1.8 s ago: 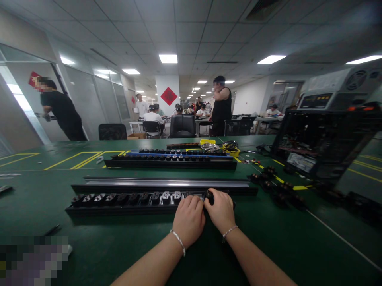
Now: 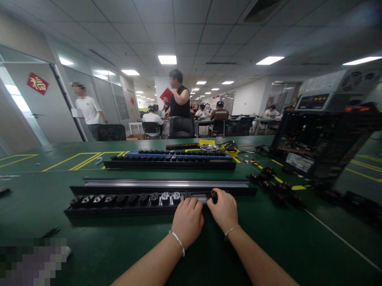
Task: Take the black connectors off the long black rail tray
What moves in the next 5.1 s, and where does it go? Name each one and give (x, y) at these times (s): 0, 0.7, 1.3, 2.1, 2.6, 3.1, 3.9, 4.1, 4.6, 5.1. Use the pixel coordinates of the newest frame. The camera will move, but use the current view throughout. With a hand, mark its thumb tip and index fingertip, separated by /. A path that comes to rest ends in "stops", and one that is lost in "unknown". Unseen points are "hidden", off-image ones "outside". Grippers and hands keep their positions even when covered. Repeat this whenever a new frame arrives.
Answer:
black connector: (214, 196) (216, 196) (218, 195) (221, 195) (226, 194) (230, 194) (294, 202) (292, 200) (287, 196) hidden
left hand: (199, 213)/(203, 210) (198, 210)/(202, 209) (197, 212)/(202, 208) (197, 211)/(202, 207) (198, 211)/(202, 207) (199, 212)/(203, 207) (200, 213)/(204, 206) (200, 212)/(205, 206) (200, 214)/(204, 206) (183, 224)/(190, 207)
right hand: (213, 198)/(213, 191) (215, 198)/(215, 192) (216, 197)/(216, 192) (219, 196)/(219, 191) (223, 196)/(224, 191) (227, 196)/(228, 190) (286, 208)/(291, 209) unknown

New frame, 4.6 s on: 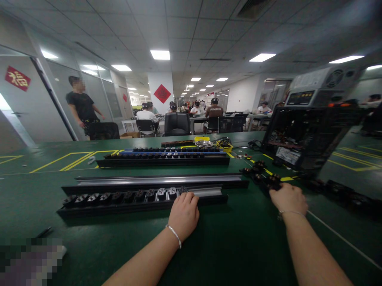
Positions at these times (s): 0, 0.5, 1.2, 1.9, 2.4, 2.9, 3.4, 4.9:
black connector: (183, 191) (183, 191) (184, 192) (189, 192) (195, 192) (200, 190) (206, 190) (215, 189)
left hand: (196, 207)/(200, 199) (180, 218)/(186, 201) (183, 214)/(185, 207) (183, 214)/(185, 208) (181, 214)/(185, 207) (181, 213)/(185, 205) (181, 213)/(186, 200) (181, 214)/(186, 200)
right hand: (271, 188)/(278, 186) (198, 188)/(197, 195) (184, 194)/(187, 189) (188, 193)/(190, 189) (193, 193)/(196, 189) (199, 191)/(201, 189) (204, 191)/(206, 188) (212, 189)/(213, 188)

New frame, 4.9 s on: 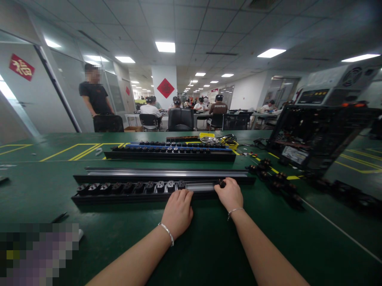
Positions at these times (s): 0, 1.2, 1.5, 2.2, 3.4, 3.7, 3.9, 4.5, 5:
black connector: (222, 184) (229, 184) (230, 184) (236, 184) (271, 191) (278, 194) (283, 193) hidden hidden
left hand: (189, 206)/(194, 193) (189, 205)/(194, 193) (189, 205)/(194, 193) (189, 205)/(194, 193) (188, 206)/(194, 193) (188, 206)/(194, 193) (188, 206)/(194, 193) (184, 202)/(184, 185) (186, 203)/(187, 186)
right hand: (219, 184)/(220, 183) (225, 185)/(226, 183) (226, 185)/(227, 183) (231, 184)/(233, 182) (263, 191)/(268, 194) (272, 195)/(281, 198) (279, 195)/(288, 194) (226, 185)/(226, 189) (225, 187)/(223, 190)

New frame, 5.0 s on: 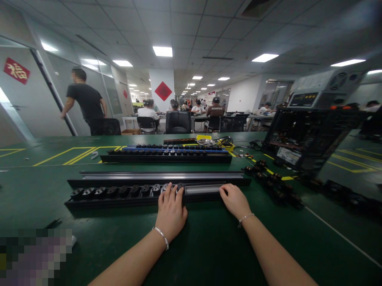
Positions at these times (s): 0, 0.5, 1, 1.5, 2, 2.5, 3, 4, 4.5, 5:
black connector: (180, 188) (182, 188) (183, 189) (184, 189) (187, 189) (190, 188) (195, 190) (197, 189) (200, 189) (202, 189)
left hand: (182, 205)/(183, 189) (182, 206)/(184, 189) (182, 206)/(184, 190) (182, 206)/(184, 190) (184, 207)/(186, 190) (185, 209)/(188, 191) (185, 211)/(188, 191) (186, 211)/(188, 194) stops
right hand: (221, 189)/(219, 192) (221, 189)/(220, 195) (222, 189)/(222, 198) (216, 191)/(213, 189) (197, 196)/(196, 186) (194, 195)/(196, 182) (192, 193)/(195, 185) (195, 190)/(196, 185) (198, 189)/(198, 185) (201, 189)/(201, 186)

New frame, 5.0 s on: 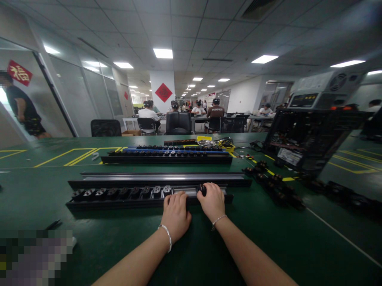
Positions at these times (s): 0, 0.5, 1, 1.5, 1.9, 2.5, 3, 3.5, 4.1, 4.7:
black connector: (203, 190) (207, 189) (210, 189) (213, 189) (213, 188) (214, 188) (216, 187) (220, 187) (226, 187) (231, 187)
right hand: (201, 190)/(202, 187) (206, 190)/(206, 188) (209, 190)/(209, 188) (211, 189)/(211, 188) (211, 189)/(212, 186) (212, 190)/(212, 186) (215, 189)/(216, 185) (219, 188)/(220, 185) (223, 188)/(225, 185) (227, 187)/(228, 185)

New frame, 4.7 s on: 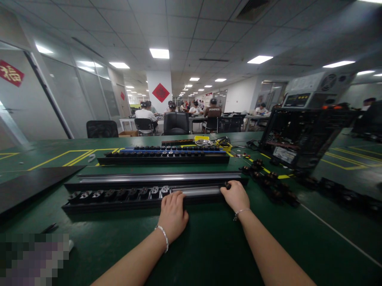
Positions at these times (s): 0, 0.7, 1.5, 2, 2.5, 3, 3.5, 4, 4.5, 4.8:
black connector: (228, 186) (233, 185) (273, 192) hidden hidden hidden hidden hidden hidden hidden
black connector: (165, 189) (165, 189) (165, 189) (165, 189) (167, 189) (170, 189) (173, 189) (175, 189) stops
left hand: (183, 210)/(186, 196) (183, 210)/(187, 196) (182, 210)/(186, 196) (177, 202)/(172, 187) (176, 202)/(170, 187) (177, 202)/(174, 188) (178, 204)/(177, 188) (179, 206)/(179, 188) (179, 206)/(179, 188) (179, 205)/(175, 186)
right hand: (225, 186)/(225, 184) (232, 186)/(233, 186) (268, 192)/(274, 193) (252, 180)/(252, 182) (228, 184)/(225, 193) (222, 185)/(219, 194) stops

